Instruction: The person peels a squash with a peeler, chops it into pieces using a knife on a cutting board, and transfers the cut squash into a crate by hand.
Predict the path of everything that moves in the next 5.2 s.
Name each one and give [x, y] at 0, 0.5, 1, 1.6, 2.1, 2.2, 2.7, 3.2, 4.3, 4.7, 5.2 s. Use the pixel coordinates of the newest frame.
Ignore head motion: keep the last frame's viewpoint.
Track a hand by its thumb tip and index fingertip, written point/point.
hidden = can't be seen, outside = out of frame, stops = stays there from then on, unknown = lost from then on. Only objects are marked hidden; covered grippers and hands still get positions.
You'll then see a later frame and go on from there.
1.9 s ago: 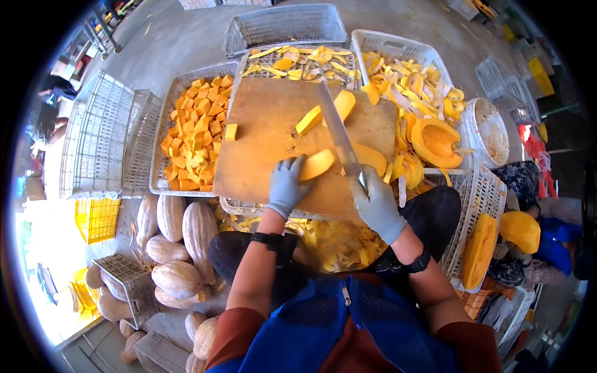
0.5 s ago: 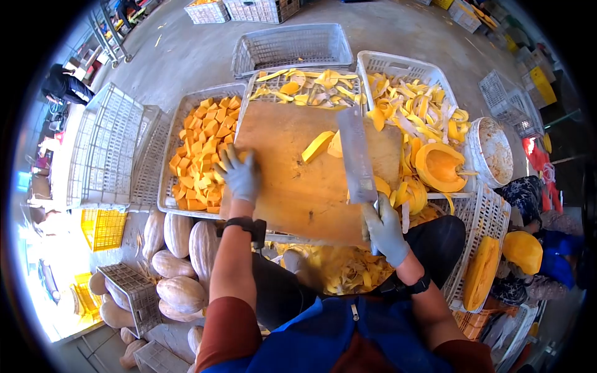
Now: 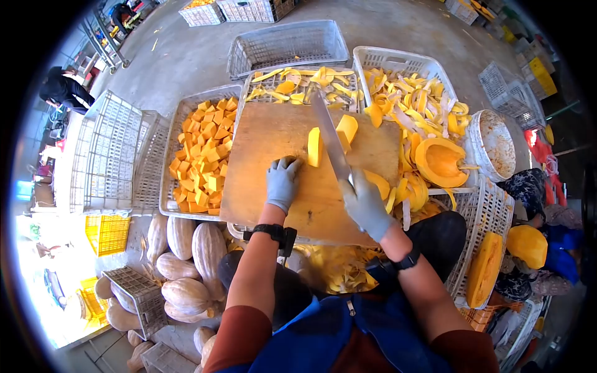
steel cleaver knife: [331, 140] [327, 121] [305, 133] [393, 105] [409, 100] [412, 99] [382, 118] [287, 148] [384, 159] [368, 182] [348, 177]
narrow peeled squash wedge: [314, 146] [318, 142] [305, 148] [287, 135] hidden hidden hidden hidden hidden hidden hidden
thick peeled squash wedge: [346, 131] [346, 131] [346, 131] [346, 131] [346, 131] [346, 131] [332, 145] [291, 183] [265, 139] hidden hidden
wide peeled squash chunk: [376, 184] [376, 184] [376, 184] [376, 184] [376, 184] [376, 184] [376, 184] [376, 184] [376, 184] [347, 184] [313, 193]
left hand: [296, 170]/[300, 158] [310, 155]/[307, 137] [292, 162]/[291, 151] [290, 144]/[283, 132] [316, 97]/[313, 87] [294, 97]/[294, 89] [329, 162]/[320, 135] [287, 203]/[275, 190] [282, 160]/[283, 149] [342, 200]/[340, 168] [309, 199]/[290, 192]
right hand: [343, 180]/[347, 175] [337, 158]/[343, 155] [312, 170]/[320, 168] [401, 143]/[402, 143] [411, 135]/[412, 136] [413, 136]/[414, 136] [388, 154]/[391, 153] [313, 193]/[321, 188] [392, 203]/[395, 204] [366, 218]/[373, 214] [352, 212]/[358, 208]

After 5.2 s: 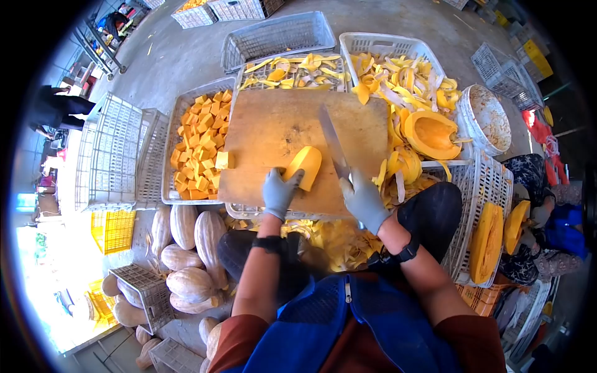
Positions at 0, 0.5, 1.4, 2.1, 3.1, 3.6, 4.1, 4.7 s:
steel cleaver knife: [335, 147] [318, 167] [295, 149] [350, 156] [292, 159] [282, 167] [286, 160] [250, 141]
wide peeled squash chunk: [304, 167] [304, 168] [308, 158] [305, 147] [292, 167] [289, 168] [286, 175] [235, 141]
left hand: [301, 174]/[283, 169] [310, 179]/[292, 169] [308, 170]/[288, 154] [330, 163]/[302, 146] [299, 186]/[270, 165] [290, 187]/[263, 171] [295, 190]/[263, 175] [248, 150]/[215, 138]
right hand: [341, 181]/[347, 177] [329, 202]/[337, 197] [307, 190]/[314, 183] [353, 175]/[353, 161] [313, 184]/[319, 179] [302, 196]/[309, 193] [305, 194]/[306, 186] [245, 159]/[249, 155]

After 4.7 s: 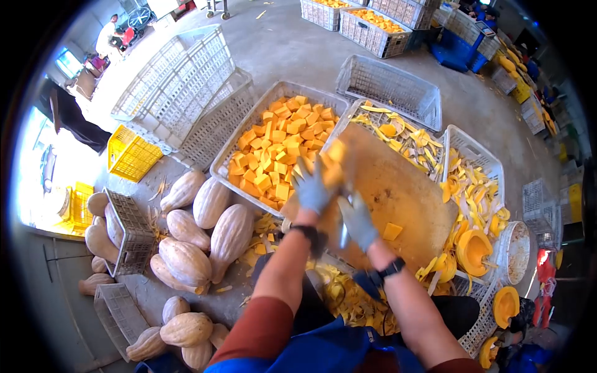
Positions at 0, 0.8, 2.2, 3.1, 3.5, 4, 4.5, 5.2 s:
steel cleaver knife: [349, 182] [422, 229] [421, 251] [420, 249] [429, 243] [447, 208] [432, 212] [414, 209]
peeled squash half: [474, 252] [474, 252] [487, 251] [375, 243] [394, 234] [400, 231] stops
left hand: [338, 186]/[315, 155] [297, 185]/[283, 167] [378, 288]/[380, 273] [373, 239]/[344, 215] [388, 224]/[374, 195] [402, 209]/[386, 186] [400, 209]/[386, 185] [404, 213]/[386, 185]
right hand: [340, 197]/[342, 194] [411, 262]/[423, 245] [487, 245]/[490, 238] [396, 289]/[410, 273] [418, 278]/[435, 262] [448, 248]/[453, 231] [441, 244]/[436, 232] [415, 229]/[412, 228]

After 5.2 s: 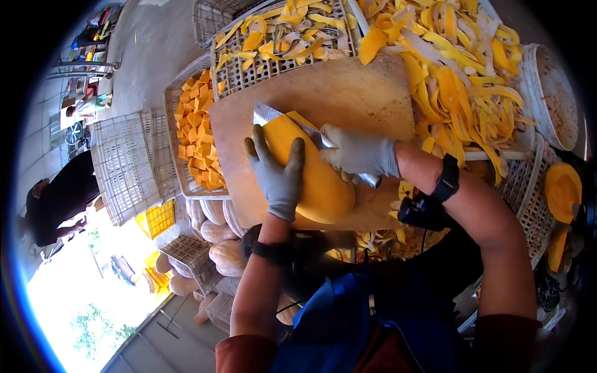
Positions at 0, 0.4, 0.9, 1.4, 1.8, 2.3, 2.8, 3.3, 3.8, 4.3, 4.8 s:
steel cleaver knife: [303, 131] [335, 147] [342, 219] [339, 233] [328, 234] [340, 227] [355, 239] [351, 226] [352, 224] [346, 224] [271, 178]
peeled squash half: [308, 170] [309, 174] [310, 172] [314, 174] [309, 178] [300, 179] [299, 179] [298, 178] [303, 179] [297, 176] [293, 180]
left hand: [300, 142]/[254, 129] [301, 142]/[265, 122] [302, 142]/[267, 124] [300, 144]/[265, 124] [299, 142]/[263, 119] [306, 157]/[272, 130] [299, 155]/[271, 130] [295, 155]/[268, 131] [299, 154]/[273, 129] [267, 152]/[253, 134] [261, 152]/[241, 137]
right hand: [323, 156]/[328, 151] [361, 156]/[361, 146] [347, 228]/[352, 210] [346, 244]/[354, 234] [335, 242]/[344, 232] [351, 240]/[359, 227] [378, 279]/[385, 268] [368, 265]/[377, 256] [372, 260]/[380, 251] [363, 275]/[373, 266] [295, 226]/[305, 212]

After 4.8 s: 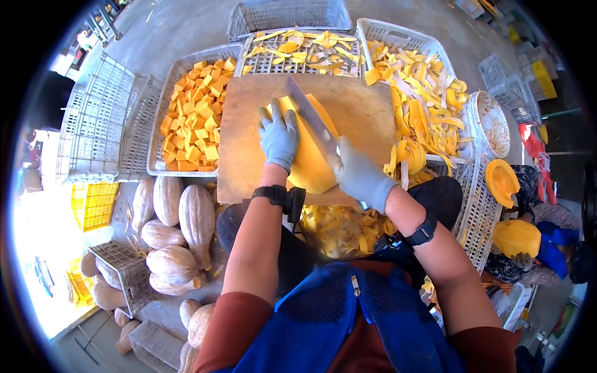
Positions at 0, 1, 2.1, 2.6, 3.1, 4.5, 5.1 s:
steel cleaver knife: [313, 119] [331, 188] [293, 112] [276, 107] [316, 154] [260, 122] [263, 123]
peeled squash half: [306, 145] [306, 146] [285, 146] [285, 148] [288, 148] [285, 151] [285, 153]
left hand: [292, 112]/[273, 99] [292, 110]/[280, 96] [279, 125]/[252, 121] [282, 130]/[252, 125] [283, 128]/[251, 126] [275, 141]/[252, 136] [280, 148]/[256, 138]
right hand: [331, 155]/[337, 149] [330, 199]/[338, 199] [313, 141]/[320, 136] [292, 130]/[300, 129] [338, 181]/[344, 176] [281, 142]/[292, 139] [282, 144]/[293, 141]

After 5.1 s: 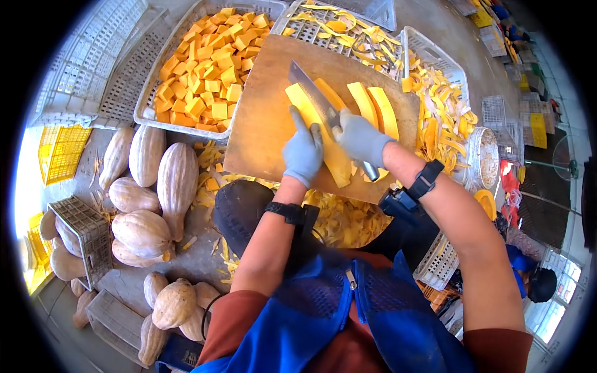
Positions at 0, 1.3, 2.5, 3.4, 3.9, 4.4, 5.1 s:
steel cleaver knife: [315, 98] [304, 103] [365, 145] [334, 75] [334, 85] [337, 95] [337, 88]
pair of long squash strips: hidden hidden [311, 108] [279, 103] [282, 108] [278, 108] [288, 104]
left hand: [317, 128]/[290, 109] [310, 117]/[290, 94] [336, 129]/[300, 99] [257, 105]/[258, 86] [268, 144]/[238, 103] [246, 116]/[240, 103] [270, 145]/[271, 104]
right hand: [334, 128]/[341, 127] [322, 130]/[320, 122] [366, 192]/[370, 189] [344, 106]/[348, 106] [345, 121]/[350, 118] [347, 131]/[349, 124] [347, 118]/[352, 116]

